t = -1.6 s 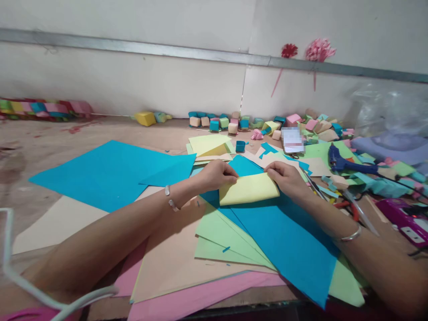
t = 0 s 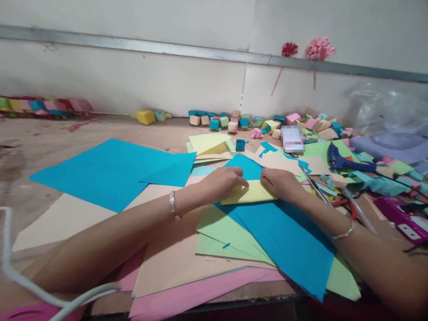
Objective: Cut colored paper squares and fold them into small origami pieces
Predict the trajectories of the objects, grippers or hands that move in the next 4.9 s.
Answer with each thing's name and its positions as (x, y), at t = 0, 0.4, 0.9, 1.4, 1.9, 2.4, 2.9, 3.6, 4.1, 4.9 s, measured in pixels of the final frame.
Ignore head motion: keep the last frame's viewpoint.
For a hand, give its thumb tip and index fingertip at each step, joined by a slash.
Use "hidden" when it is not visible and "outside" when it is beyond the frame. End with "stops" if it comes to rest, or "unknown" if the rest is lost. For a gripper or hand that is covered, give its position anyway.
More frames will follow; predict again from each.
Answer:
pale yellow paper square: (250, 193) (255, 192) (258, 192) (258, 192) (259, 192) (260, 191) (260, 192) (258, 191) (252, 195) (239, 195)
left hand: (229, 185)/(245, 189) (251, 188)/(245, 189) (252, 192)/(250, 185) (254, 200)/(249, 190) (258, 203)/(259, 186) (256, 213)/(259, 184) (259, 215)/(259, 184) (259, 213)/(258, 185) (255, 205)/(247, 191) (206, 205)/(228, 165)
right hand: (264, 178)/(264, 181) (264, 178)/(262, 180) (266, 178)/(262, 181) (266, 178)/(262, 182) (271, 171)/(267, 169) (271, 216)/(253, 203) (301, 212)/(279, 195) (286, 199)/(266, 189) (255, 182)/(248, 173) (256, 180)/(249, 167)

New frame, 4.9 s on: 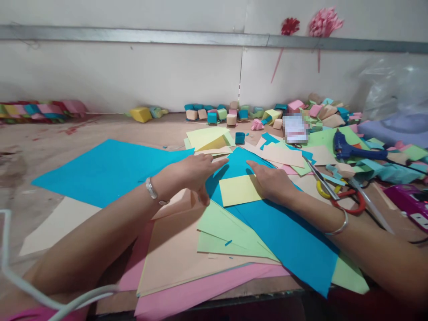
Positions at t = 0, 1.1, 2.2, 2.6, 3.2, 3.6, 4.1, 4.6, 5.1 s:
pale yellow paper square: (241, 190) (253, 170) (252, 169) (254, 168) (248, 177) (252, 186) (244, 190) (251, 179) (252, 178)
left hand: (207, 202)/(228, 160) (240, 157)/(237, 159) (235, 145)/(237, 158) (235, 148)/(239, 153) (228, 165)/(234, 159) (253, 196)/(246, 179) (242, 195)/(254, 173) (246, 191)/(244, 170) (233, 192)/(240, 190)
right hand: (257, 174)/(249, 161) (266, 163)/(265, 167) (262, 164)/(267, 170) (263, 161)/(264, 169) (266, 170)/(264, 165) (274, 178)/(263, 178) (266, 195)/(266, 203) (259, 194)/(266, 196) (262, 188)/(271, 192)

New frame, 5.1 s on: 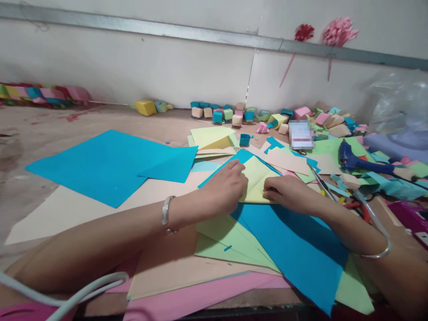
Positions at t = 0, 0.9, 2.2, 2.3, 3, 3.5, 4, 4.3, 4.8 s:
left hand: (235, 194)/(242, 193) (248, 200)/(247, 193) (246, 199)/(252, 192) (245, 198)/(258, 190) (252, 199)/(256, 197) (252, 199)/(256, 197) (252, 199)/(257, 197) (252, 200)/(257, 197) (244, 200)/(258, 197)
right hand: (265, 192)/(273, 198) (266, 193)/(274, 199) (266, 192)/(273, 198) (266, 193)/(273, 198) (267, 194)/(274, 197) (261, 199)/(268, 199) (276, 205)/(283, 204) (277, 203)/(283, 204) (263, 206)/(247, 209)

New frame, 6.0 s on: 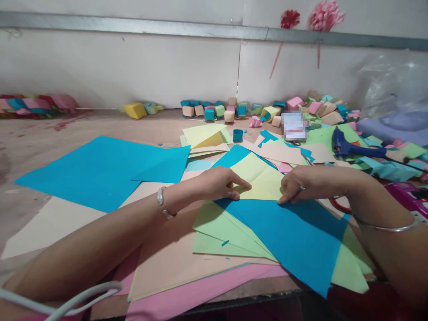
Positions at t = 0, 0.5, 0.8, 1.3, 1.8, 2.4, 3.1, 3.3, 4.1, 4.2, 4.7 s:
pale yellow paper square: (256, 179) (256, 178) (255, 174) (254, 178) (252, 179) (248, 178) stops
left hand: (238, 199)/(249, 188) (235, 196)/(250, 188) (236, 183)/(250, 180) (244, 193)/(249, 194) (241, 194)/(242, 191) (245, 201)/(242, 191) (243, 203)/(242, 186) (240, 195)/(243, 195) (238, 217)/(248, 204) (237, 217)/(247, 205) (233, 219)/(245, 209)
right hand: (287, 204)/(282, 209) (278, 171)/(266, 169) (278, 170)/(261, 161) (280, 197)/(273, 194) (275, 207)/(270, 201) (271, 191)/(260, 202) (261, 194)/(263, 200) (262, 193)/(264, 199) (272, 191)/(272, 202) stops

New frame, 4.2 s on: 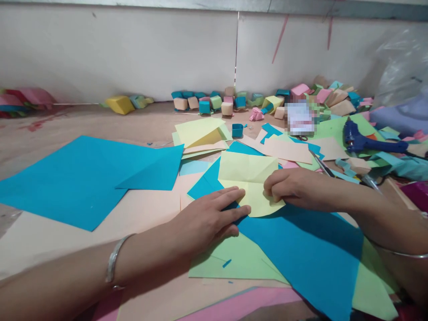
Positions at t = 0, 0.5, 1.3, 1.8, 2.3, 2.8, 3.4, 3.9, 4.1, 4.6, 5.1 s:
left hand: (239, 228)/(251, 213) (235, 231)/(248, 218) (229, 230)/(249, 217) (231, 235)/(250, 219) (233, 244)/(246, 200) (230, 257)/(251, 222) (244, 272)/(256, 215) (249, 267)/(252, 220) (248, 269)/(252, 221) (248, 270)/(254, 220) (250, 277)/(260, 217)
right hand: (280, 197)/(279, 211) (280, 196)/(280, 211) (278, 199)/(280, 212) (278, 198)/(281, 211) (275, 204)/(279, 210) (275, 204)/(279, 210) (261, 191)/(271, 196) (258, 183)/(265, 187) stops

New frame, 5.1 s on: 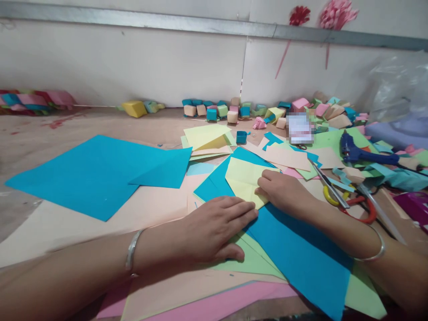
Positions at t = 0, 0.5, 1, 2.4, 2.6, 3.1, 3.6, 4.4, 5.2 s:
pale yellow paper square: (247, 182) (246, 182) (248, 181) (255, 180) (254, 180) (248, 181) (248, 184) (245, 190) (248, 190)
left hand: (250, 269)/(260, 216) (248, 265)/(259, 216) (250, 264)/(258, 216) (265, 256)/(263, 213) (261, 259)/(259, 218) (240, 207)/(238, 208) (229, 194)/(231, 201) (238, 205)/(234, 209) (242, 213)/(233, 216)
right hand: (259, 187)/(264, 191) (259, 189)/(263, 191) (269, 179)/(268, 182) (279, 192)/(299, 193) (281, 192)/(303, 194) (291, 182)/(263, 171) (274, 185)/(250, 184) (264, 208)/(266, 214) (259, 197)/(271, 205)

